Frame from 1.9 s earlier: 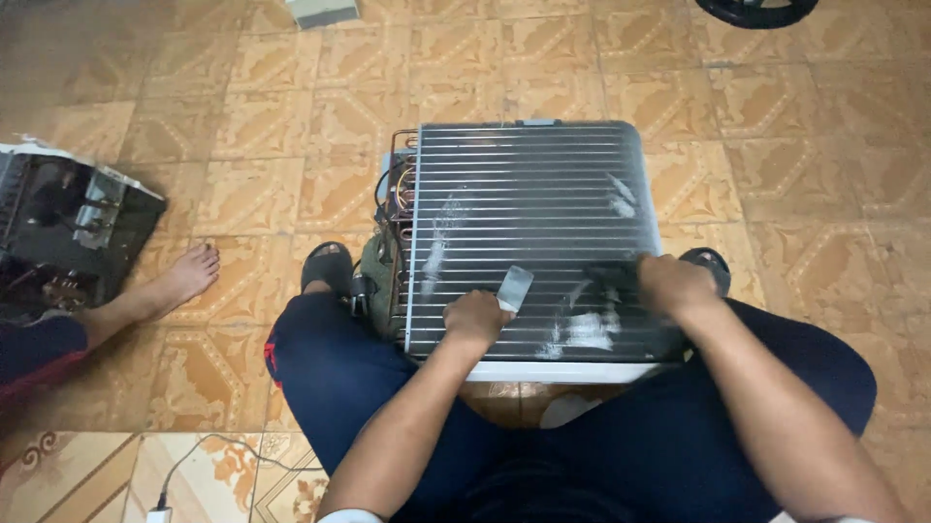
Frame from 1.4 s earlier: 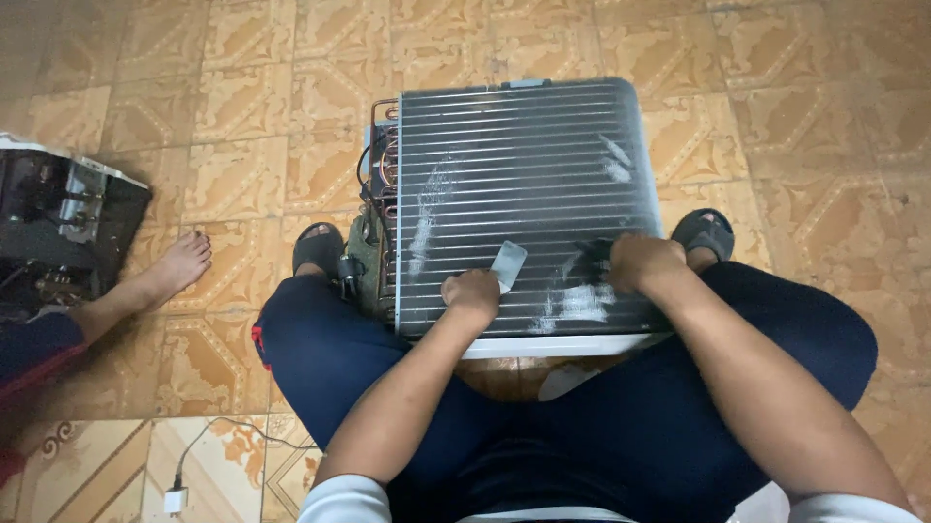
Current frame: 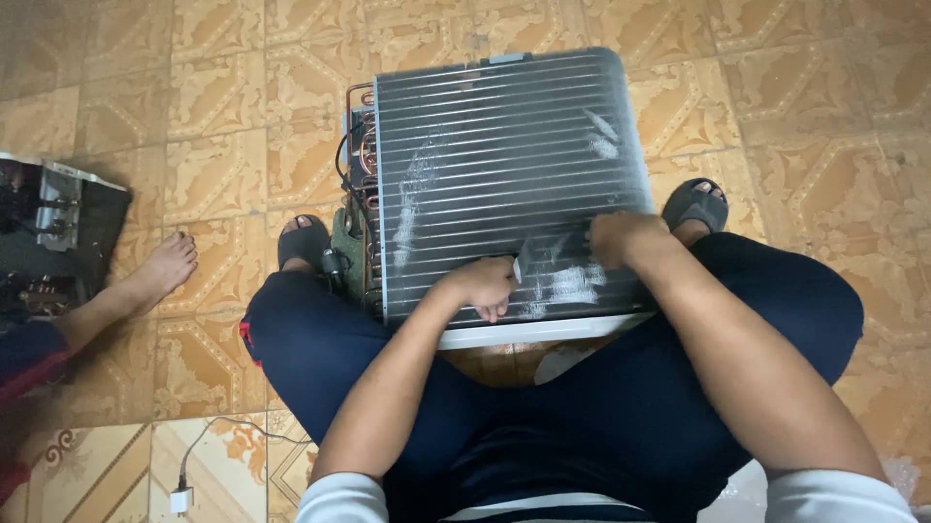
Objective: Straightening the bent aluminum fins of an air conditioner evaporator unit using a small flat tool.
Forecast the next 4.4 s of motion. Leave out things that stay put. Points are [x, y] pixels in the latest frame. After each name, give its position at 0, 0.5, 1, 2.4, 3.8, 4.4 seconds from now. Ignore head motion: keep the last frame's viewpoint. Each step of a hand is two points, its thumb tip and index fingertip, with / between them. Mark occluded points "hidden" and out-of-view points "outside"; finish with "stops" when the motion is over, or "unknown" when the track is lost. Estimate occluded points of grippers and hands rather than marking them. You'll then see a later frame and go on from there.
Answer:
left hand: [513, 285]/[512, 283] [500, 283]/[502, 266] [509, 295]/[511, 278] [523, 286]/[522, 284] [532, 293]/[528, 293] [531, 293]/[528, 291]
right hand: [607, 253]/[610, 249] [613, 248]/[603, 229] [595, 263]/[608, 277] [586, 261]/[597, 276] stops

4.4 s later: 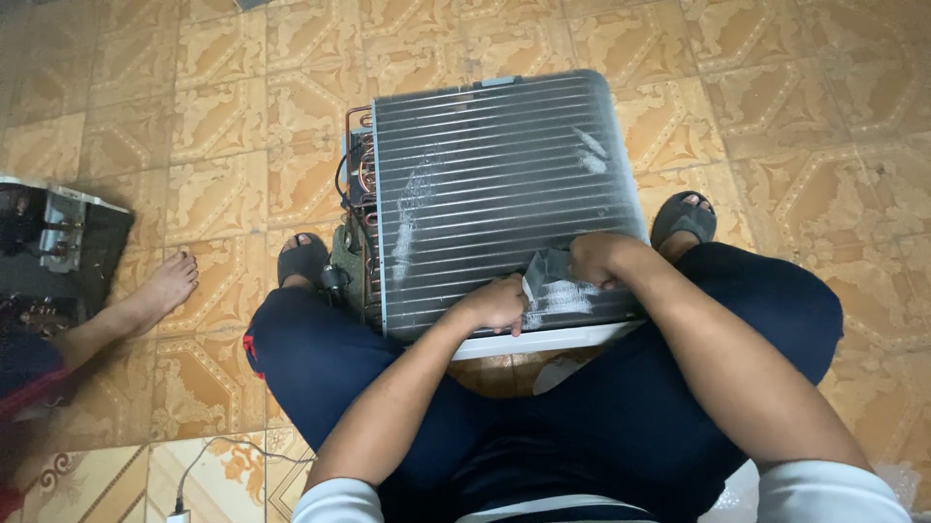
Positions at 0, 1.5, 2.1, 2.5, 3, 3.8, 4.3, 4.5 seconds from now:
putty knife with dark handle: [527, 286] [529, 289] [530, 290] [510, 287] [494, 289] [480, 296] stops
flat rectangular metal blade: [563, 264] [565, 260] [568, 250] [580, 267] [599, 294] stops
translucent bubble wrap sheet: [739, 500] [739, 500] [739, 500] [739, 500] [739, 500] [782, 486] [905, 494] [913, 494]
left hand: [527, 302]/[525, 301] [526, 303]/[525, 304] [528, 301]/[527, 302] [504, 304]/[501, 315] [487, 305]/[484, 309] [478, 306]/[472, 308] [473, 306]/[469, 309] [471, 306]/[467, 314]
right hand: [583, 272]/[589, 284] [582, 265]/[588, 275] [589, 249]/[588, 258] [549, 269]/[546, 265] [574, 318]/[573, 302] [822, 518]/[832, 520] outside outside

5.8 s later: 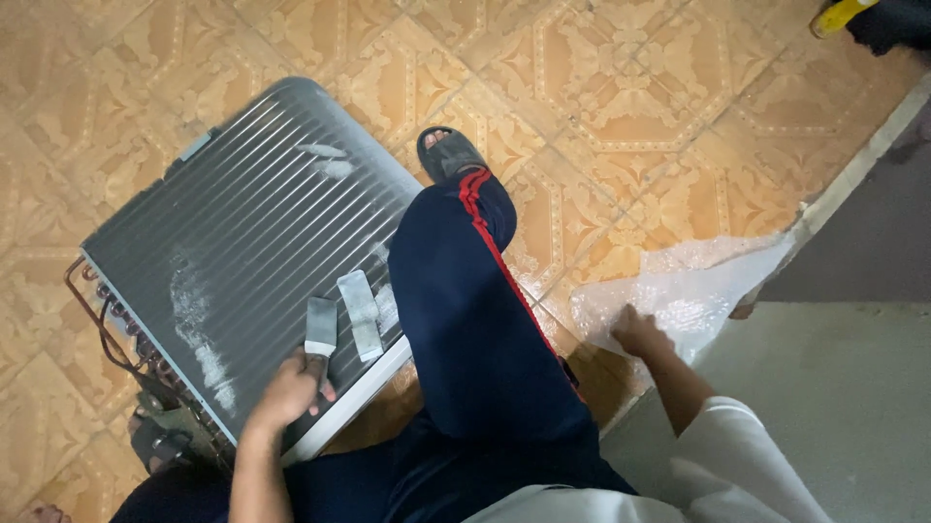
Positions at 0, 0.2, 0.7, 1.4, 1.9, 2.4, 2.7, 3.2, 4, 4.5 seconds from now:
putty knife with dark handle: [320, 346] [319, 347] [316, 347] [327, 333] [329, 333] [334, 331] [332, 329] [332, 322] [317, 341] [314, 342]
translucent bubble wrap sheet: [681, 295] [680, 295] [723, 268] [690, 272] [659, 272] [731, 277] [718, 284] stops
left hand: [318, 358]/[326, 366] [318, 360]/[327, 367] [314, 360]/[328, 366] [327, 345]/[339, 350] [326, 347]/[337, 345] [328, 343]/[338, 339] [330, 341]/[340, 343] [333, 345]/[340, 342] [317, 362]/[314, 349] [310, 367]/[310, 351]
right hand: [616, 321]/[628, 308] [613, 337]/[624, 311] [661, 314]/[676, 294] [661, 303]/[666, 301] [643, 320]/[640, 308] [687, 313]/[693, 301] [718, 257]/[720, 260] [422, 240]/[451, 235] [369, 332]/[396, 308] [358, 307]/[386, 300]

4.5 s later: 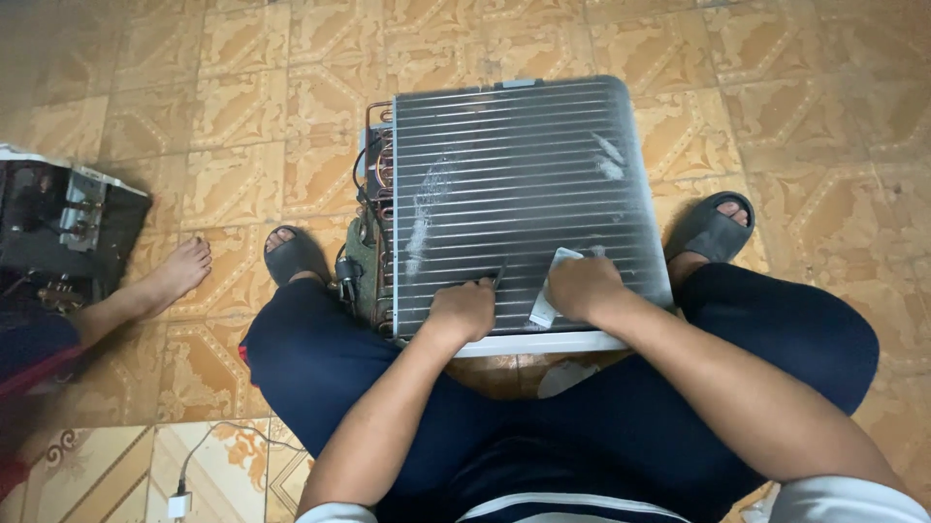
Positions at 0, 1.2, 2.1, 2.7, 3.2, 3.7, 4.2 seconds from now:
putty knife with dark handle: [492, 288] [498, 282] [490, 288] [472, 286] [463, 286] [465, 273] [459, 276]
flat rectangular metal blade: [554, 288] [554, 288] [554, 288] [554, 288] [535, 268] [572, 260] [596, 253]
left hand: [481, 304]/[479, 291] [487, 303]/[485, 283] [468, 298]/[479, 264] [458, 308]/[456, 290] [465, 304]/[454, 276] [461, 291]/[456, 267] [470, 290]/[462, 280]
right hand: [550, 288]/[572, 299] [531, 309]/[532, 285] [529, 306]/[525, 315] [537, 306]/[534, 314] [528, 292]/[517, 298] [590, 255]/[577, 245] [622, 249]/[620, 247]

